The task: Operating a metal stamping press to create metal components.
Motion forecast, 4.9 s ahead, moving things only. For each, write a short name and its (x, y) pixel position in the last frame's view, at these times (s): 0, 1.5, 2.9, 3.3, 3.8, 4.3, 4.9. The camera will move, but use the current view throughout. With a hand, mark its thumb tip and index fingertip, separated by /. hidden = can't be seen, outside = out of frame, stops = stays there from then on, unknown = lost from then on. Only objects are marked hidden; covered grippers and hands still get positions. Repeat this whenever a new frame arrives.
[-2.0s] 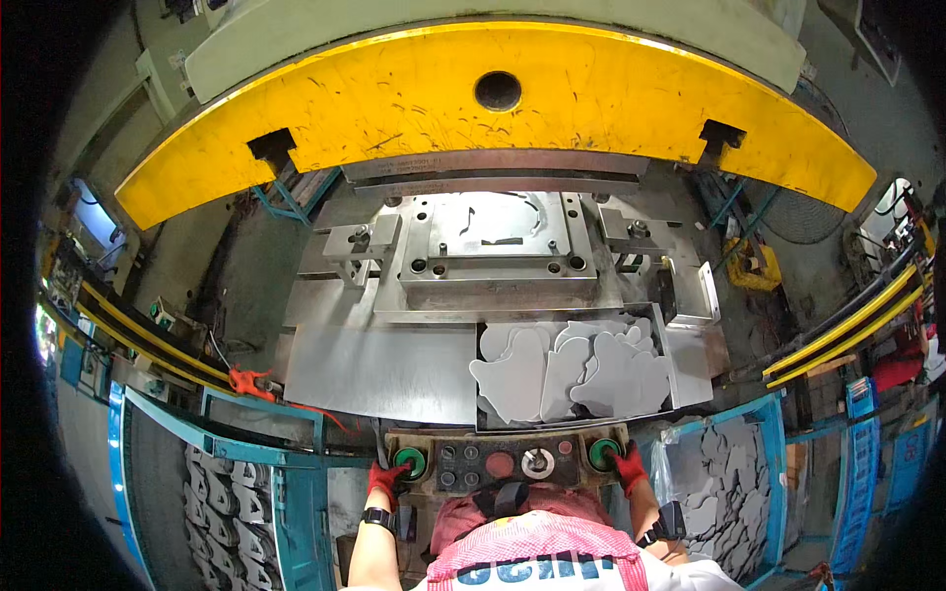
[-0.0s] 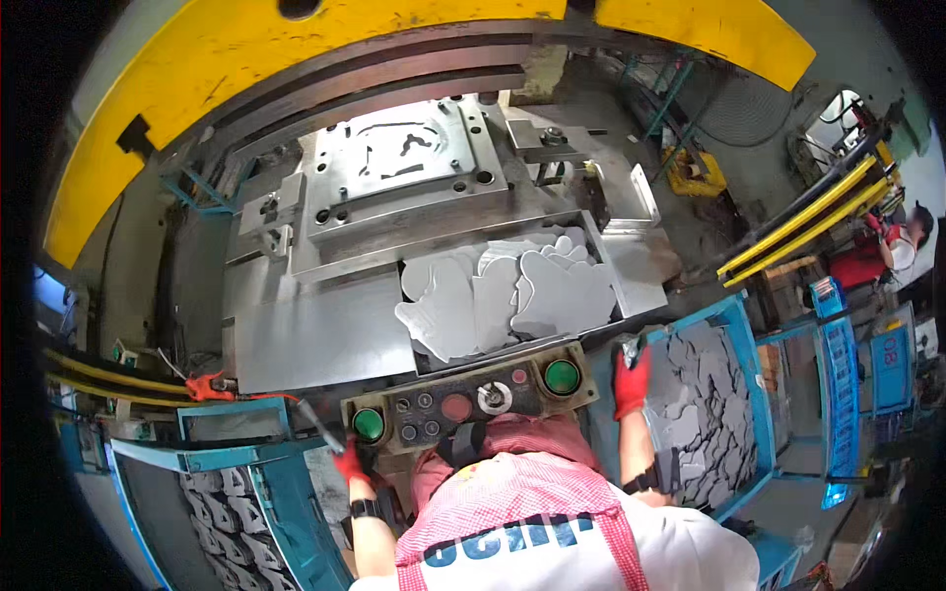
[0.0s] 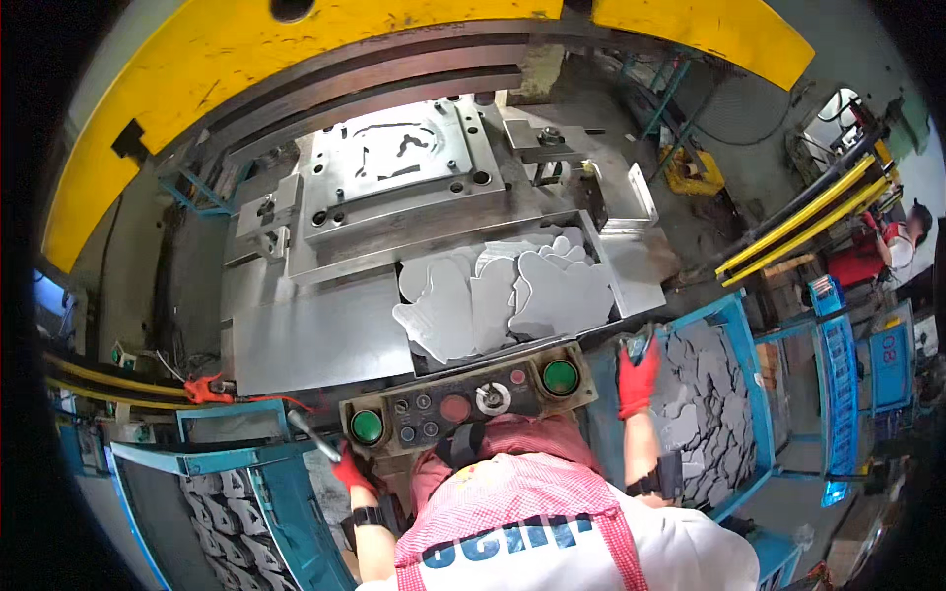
metal tongs: (316, 439) (393, 184) (302, 385) (309, 439) (348, 409) (341, 414) (342, 405)
flat grey metal blank: (560, 295) (561, 286) (430, 148) (413, 148) stops
left hand: (352, 436)/(346, 440) (400, 211)/(398, 213) (328, 418)/(335, 425) (342, 455)/(332, 451) (375, 421)/(357, 425) (378, 426)/(345, 426) (378, 421)/(358, 419)
right hand: (622, 350)/(653, 332) (598, 295)/(602, 277) (469, 127)/(479, 127) (441, 138)/(458, 109) (629, 370)/(634, 367) (573, 377)/(587, 364) (577, 379)/(591, 368)

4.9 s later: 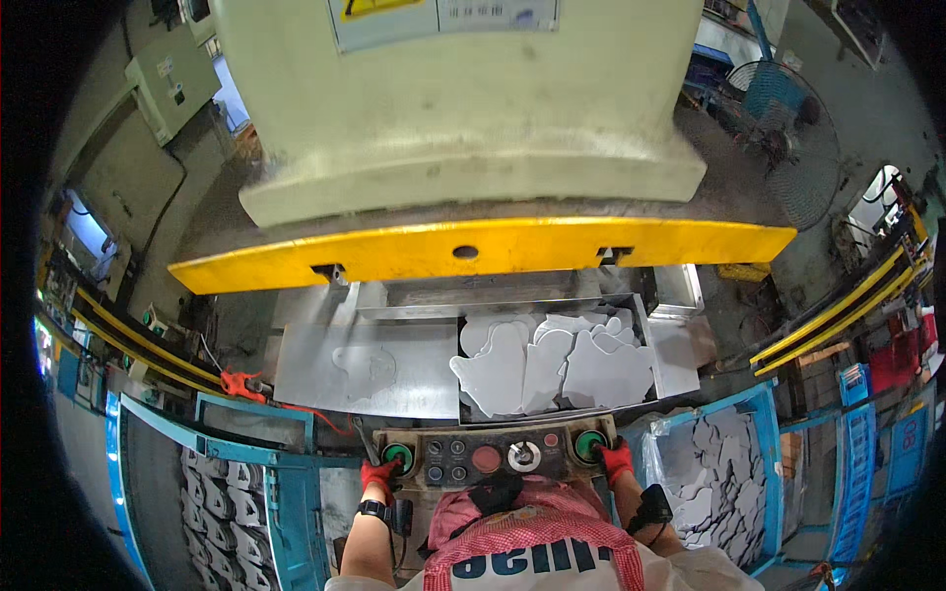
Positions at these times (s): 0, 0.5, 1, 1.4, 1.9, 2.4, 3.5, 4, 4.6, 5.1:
metal tongs: (365, 442) (367, 440) (338, 467) (374, 416) (451, 245) (340, 314) (312, 461) (367, 455) stops
flat grey metal blank: (471, 217) (471, 217) (471, 217) (471, 217) (471, 217) (349, 249) (358, 371) stops
flat grey metal blank: (608, 372) (608, 372) (604, 372) (593, 362) (638, 344) (606, 341) (455, 221) (470, 218) stops
left hand: (398, 463)/(378, 458) (397, 458)/(377, 460) (373, 485)/(357, 481) (403, 449)/(379, 427) (457, 262)/(451, 269) (355, 365)/(360, 370) (345, 497)/(355, 501) (394, 469)/(374, 466) stops
right hand: (598, 447)/(612, 438) (611, 442)/(624, 433) (607, 408)/(619, 365) (592, 382)/(568, 366) (645, 333)/(645, 312) (642, 341)/(642, 331) (479, 202)/(492, 195) (675, 333)/(682, 318) (596, 446)/(612, 432) (592, 447)/(610, 435)

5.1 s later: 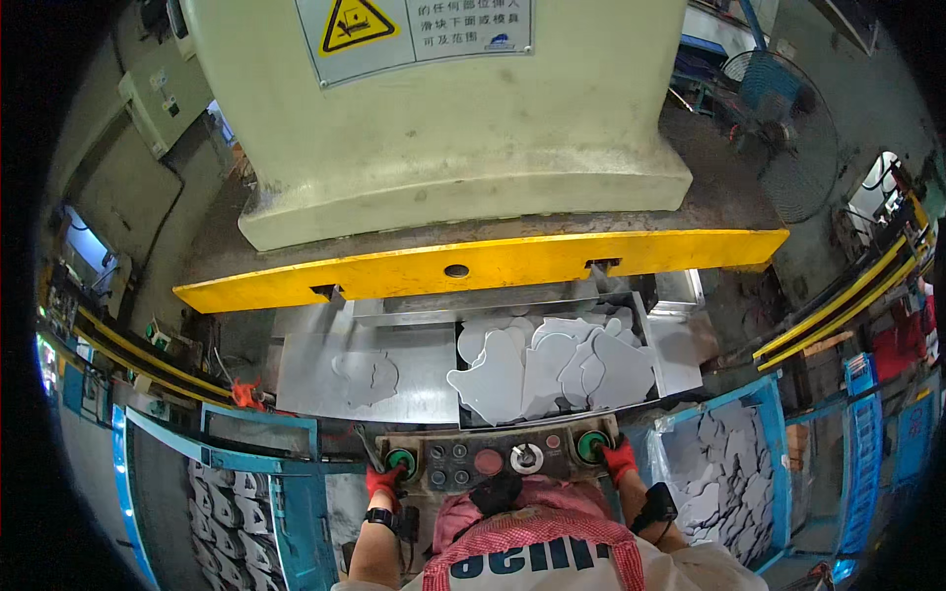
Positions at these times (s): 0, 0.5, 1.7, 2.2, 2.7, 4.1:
metal tongs: (370, 449) (356, 452) (449, 244) (335, 401) (342, 412) (369, 448)
flat grey metal blank: (470, 217) (470, 217) (465, 217) (329, 355) (357, 370) (357, 370)
flat grey metal blank: (621, 371) (621, 371) (623, 378) (640, 337) (482, 218) (473, 213)
left hand: (405, 467)/(380, 461) (383, 464)/(365, 468) (457, 266)/(457, 276) (349, 444)/(345, 438) (356, 442)/(363, 455) (401, 466)/(382, 462)
right hand: (597, 446)/(615, 433) (650, 420)/(673, 409) (645, 390)/(651, 375) (686, 335)/(688, 318) (526, 201)/(531, 201) (595, 446)/(611, 434)

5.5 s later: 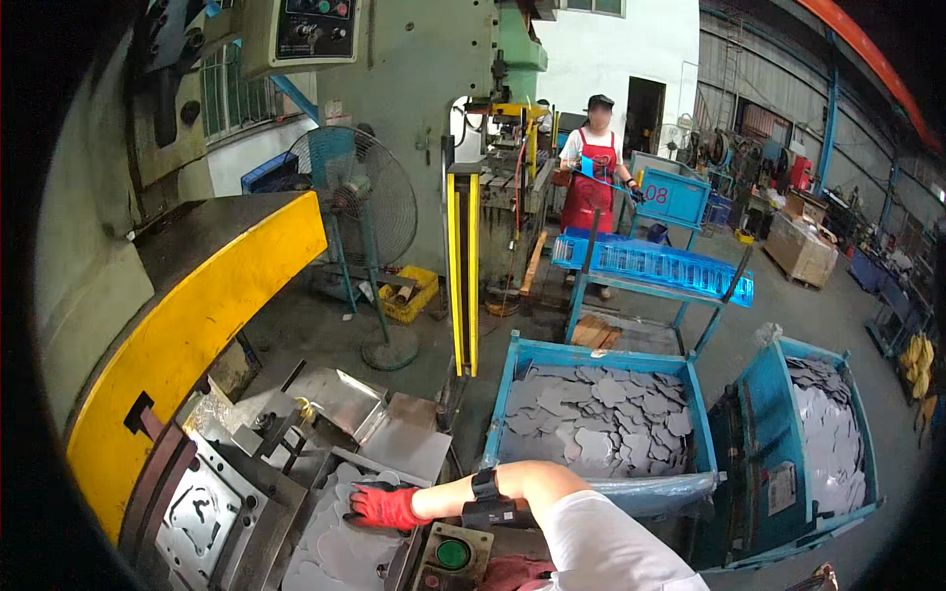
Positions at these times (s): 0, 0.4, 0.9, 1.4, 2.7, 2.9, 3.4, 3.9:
metal tongs: hidden hidden hidden (212, 542) hidden hidden outside outside
flat grey metal blank: hidden hidden (349, 482) (376, 507) (205, 511) (205, 521) stops
left hand: outside outside outside (228, 557)/(240, 567) outside unknown
right hand: (394, 529)/(349, 520) (391, 525)/(349, 516) (376, 472)/(366, 459) (401, 489)/(399, 492) (211, 462)/(214, 458) (197, 492)/(195, 470) (390, 451)/(385, 432) (470, 540)/(462, 521)

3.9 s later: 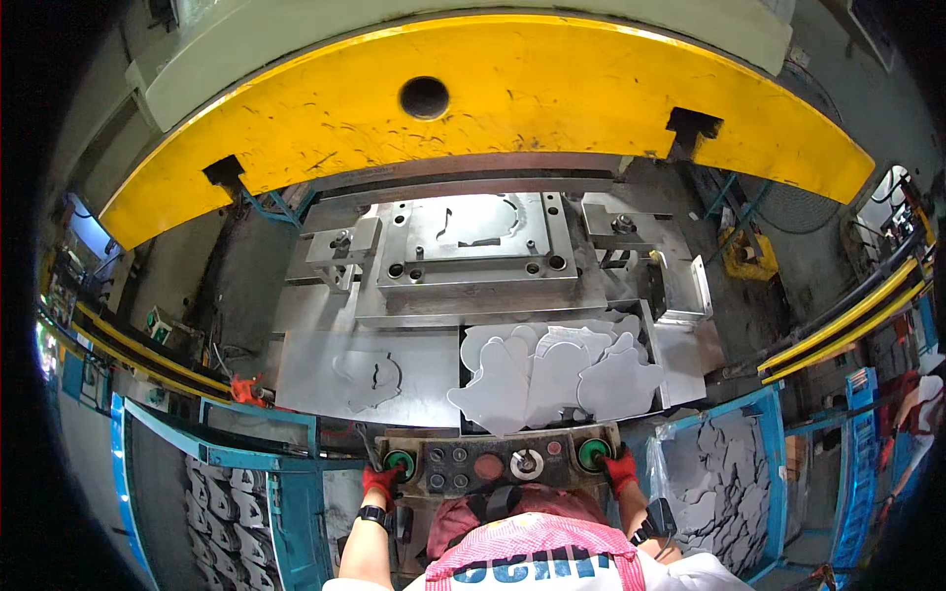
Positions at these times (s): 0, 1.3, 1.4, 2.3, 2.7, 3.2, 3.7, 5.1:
metal tongs: (368, 446) (346, 453) (342, 455) (462, 248) (327, 365) (368, 413) (325, 462) (367, 452)
flat grey metal blank: (480, 222) (480, 222) (480, 222) (477, 228) (337, 315) (362, 381) stops
flat grey metal blank: (618, 383) (621, 378) (619, 378) (612, 358) (626, 350) (531, 229) (484, 223) hidden
left hand: (404, 468)/(378, 460) (374, 471)/(365, 471) (373, 472)/(364, 471) (471, 274)/(465, 286) (336, 412)/(337, 409) (374, 441)/(380, 453) (352, 480)/(360, 484) (398, 470)/(379, 466)
right hand: (599, 457)/(614, 442) (617, 396)/(609, 354) (608, 395)/(594, 353) (637, 374)/(639, 362) (665, 364)/(667, 347) (577, 231)/(586, 216) (504, 224)/(520, 205) (593, 457)/(617, 441)

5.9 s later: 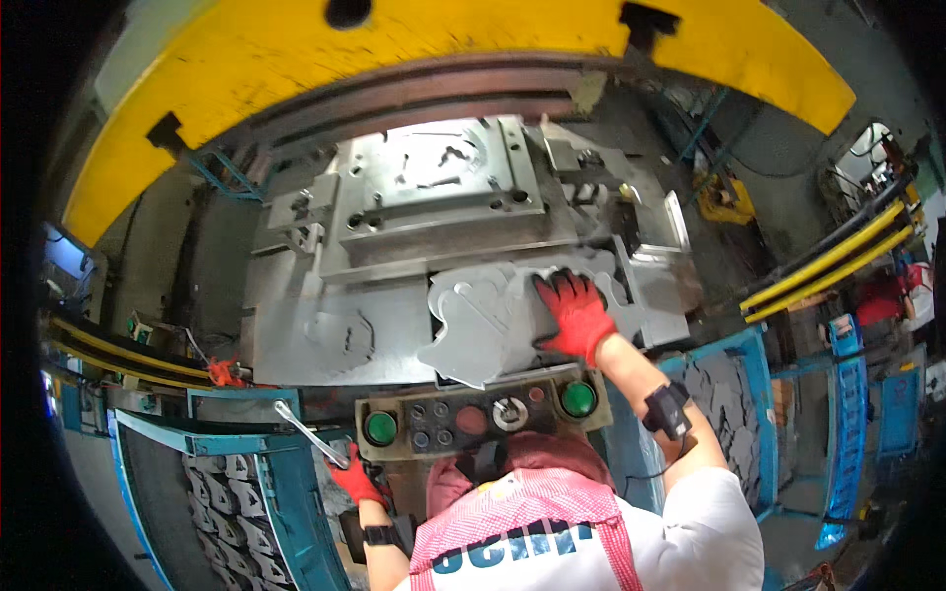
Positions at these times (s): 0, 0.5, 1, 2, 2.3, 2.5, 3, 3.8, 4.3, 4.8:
metal tongs: (312, 434) (420, 192) (334, 251) (314, 417) (329, 428) (349, 422) (356, 415) (356, 411) (345, 421) (309, 431)
flat grey metal blank: (438, 161) (438, 161) (355, 193) (342, 340) stops
flat grey metal blank: (550, 313) (551, 336) (581, 280) (448, 166) (440, 163) stops
flat grey metal blank: hidden hidden hidden hidden hidden (604, 322) (604, 322) (604, 322) (604, 322) (597, 292)
left hand: (353, 449)/(337, 450) (430, 223)/(426, 234) (346, 312)/(347, 318) (338, 448)/(352, 453) (356, 437)/(361, 443) (372, 436)/(363, 433) (390, 432)/(367, 429) (394, 428)/(369, 424) (374, 430)/(358, 436) (355, 454)/(339, 453)
right hand: (545, 341)/(543, 279) (583, 321)/(575, 305) (631, 285)/(628, 269) (479, 132)/(487, 118) (504, 163)/(519, 137) (646, 258)/(661, 231) (586, 403)/(598, 388) (587, 404)/(604, 390) (659, 347)/(688, 320) (596, 337)/(605, 291)

